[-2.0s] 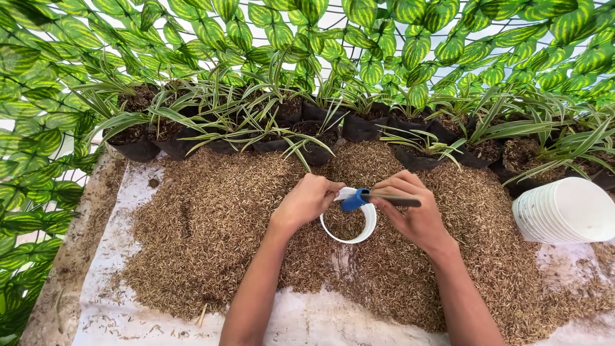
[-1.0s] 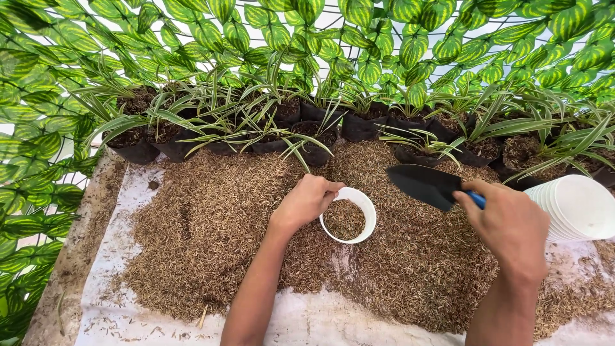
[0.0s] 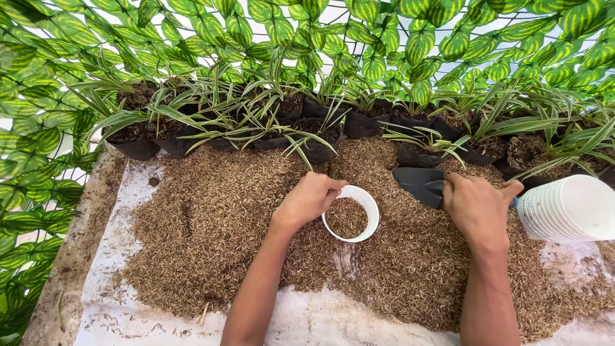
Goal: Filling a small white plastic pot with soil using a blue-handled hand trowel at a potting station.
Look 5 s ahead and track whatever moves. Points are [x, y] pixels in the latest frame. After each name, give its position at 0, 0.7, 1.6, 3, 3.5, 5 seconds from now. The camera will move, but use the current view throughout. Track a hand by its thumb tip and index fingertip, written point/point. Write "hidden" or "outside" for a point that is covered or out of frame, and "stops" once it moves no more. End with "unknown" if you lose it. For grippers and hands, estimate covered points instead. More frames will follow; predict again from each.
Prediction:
blue-handled hand trowel: [436, 188] [432, 185] [442, 187] [465, 193] [436, 190] [407, 187]
right hand: [447, 181]/[447, 194] [438, 187]/[437, 178] [451, 188]/[449, 184] [477, 187]/[473, 189] [448, 188]/[445, 185] [413, 191]/[415, 180]

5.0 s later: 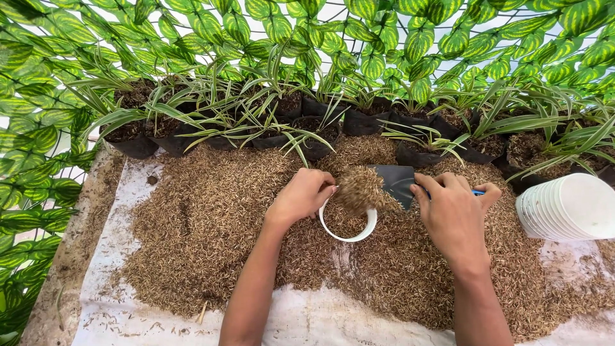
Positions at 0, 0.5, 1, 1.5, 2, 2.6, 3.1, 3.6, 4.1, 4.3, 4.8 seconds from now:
blue-handled hand trowel: [406, 185] [421, 166] [409, 171] [398, 183] [391, 190] [391, 186] [385, 192] [374, 203] [390, 204] stops
right hand: [412, 190]/[414, 178] [428, 179]/[434, 178] [407, 181]/[403, 177] [397, 185]/[390, 188] [392, 194]/[383, 197] [389, 189]/[382, 193] [380, 193]/[377, 193] [370, 205]/[367, 205] [389, 206]/[389, 207] stops

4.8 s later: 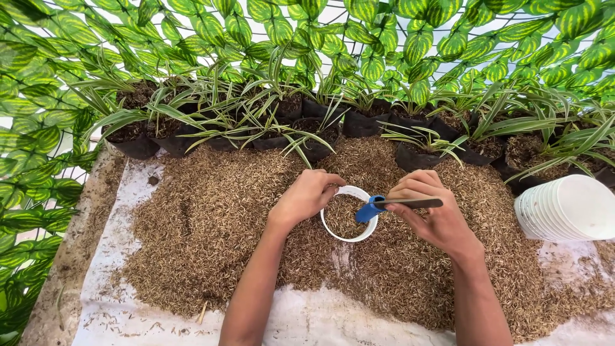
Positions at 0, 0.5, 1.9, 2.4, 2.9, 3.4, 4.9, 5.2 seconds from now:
blue-handled hand trowel: [388, 203] [391, 198] [368, 205] [385, 204] [376, 201] [392, 203] [383, 172] [405, 165]
right hand: [385, 207]/[386, 205] [388, 201]/[387, 200] [367, 208]/[365, 203] [385, 209]/[383, 206] [378, 203]/[376, 200] [389, 207]/[386, 205] [403, 188]/[393, 180] [417, 183]/[418, 174]

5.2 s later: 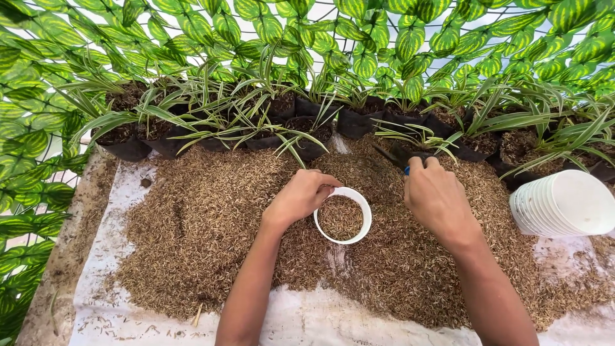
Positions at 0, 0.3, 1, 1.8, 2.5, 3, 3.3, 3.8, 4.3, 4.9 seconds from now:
blue-handled hand trowel: [399, 163] [396, 158] [389, 154] [417, 168] [418, 176] [415, 176] [411, 174] [402, 185] [405, 185] [417, 181]
right hand: [411, 181]/[412, 172] [410, 176]/[416, 165] [400, 172]/[403, 169] [431, 176]/[428, 159] [425, 182]/[427, 174] [430, 181]/[426, 174] [419, 187]/[422, 176] [408, 196]/[415, 180] [416, 196]/[423, 174] [426, 189]/[427, 183]

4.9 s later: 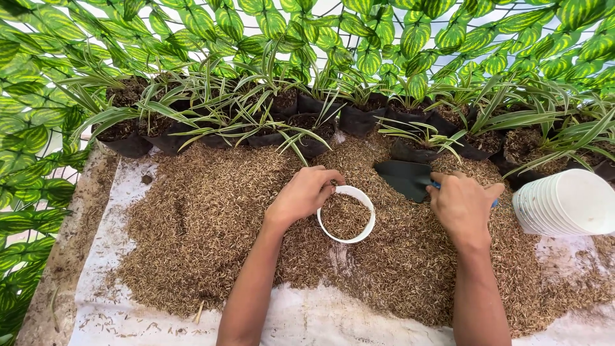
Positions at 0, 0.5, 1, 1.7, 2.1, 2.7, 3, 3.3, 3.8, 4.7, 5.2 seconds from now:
blue-handled hand trowel: [421, 180] [405, 180] [412, 182] [402, 187] [418, 172] [395, 182] [388, 183] [390, 180] [375, 196] [385, 205] [393, 196]
left hand: [330, 188]/[344, 182] [330, 190]/[342, 187] [331, 190]/[340, 188] [322, 190]/[329, 187] [330, 196]/[337, 193] [330, 194]/[336, 193] [330, 193]/[336, 192] [329, 192]/[335, 193] [330, 192]/[336, 191] [334, 192]/[338, 191] [330, 252]/[345, 184]
right hand: [430, 188]/[431, 181] [415, 191]/[413, 184] [422, 191]/[420, 184] [424, 195]/[420, 181] [412, 177]/[405, 183] [387, 181]/[382, 190] [378, 185]/[373, 193] [380, 183]/[374, 186] [366, 198]/[363, 197] [384, 201]/[379, 200] [391, 196]/[390, 193]

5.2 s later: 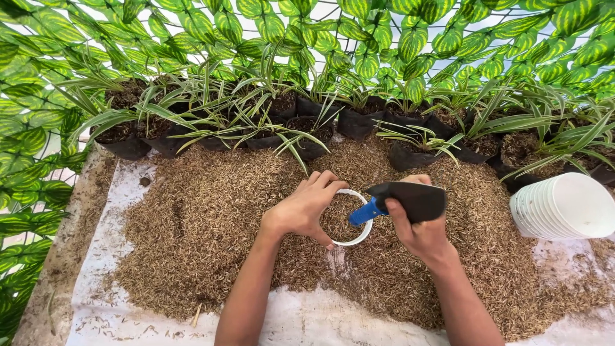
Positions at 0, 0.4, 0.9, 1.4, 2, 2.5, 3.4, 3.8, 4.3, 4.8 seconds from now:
blue-handled hand trowel: [390, 199] [395, 189] [384, 199] [383, 202] [371, 214] [367, 204] [403, 172] [400, 182] [405, 180] [403, 191]
left hand: [328, 254]/[343, 186] [328, 253]/[346, 188] [325, 253]/[345, 187] [323, 252]/[348, 189] [325, 252]/[347, 189] [324, 251]/[353, 182] [326, 252]/[351, 181] [327, 252]/[351, 181] [327, 253]/[350, 184] [327, 191]/[332, 188]
right hand: [389, 198]/[387, 195] [391, 190]/[392, 195] [376, 199]/[375, 208] [376, 201]/[376, 205] [365, 214]/[365, 215] [364, 205]/[366, 201] [418, 197]/[420, 176] [419, 195]/[415, 181] [416, 189]/[421, 181] [415, 200]/[421, 183]

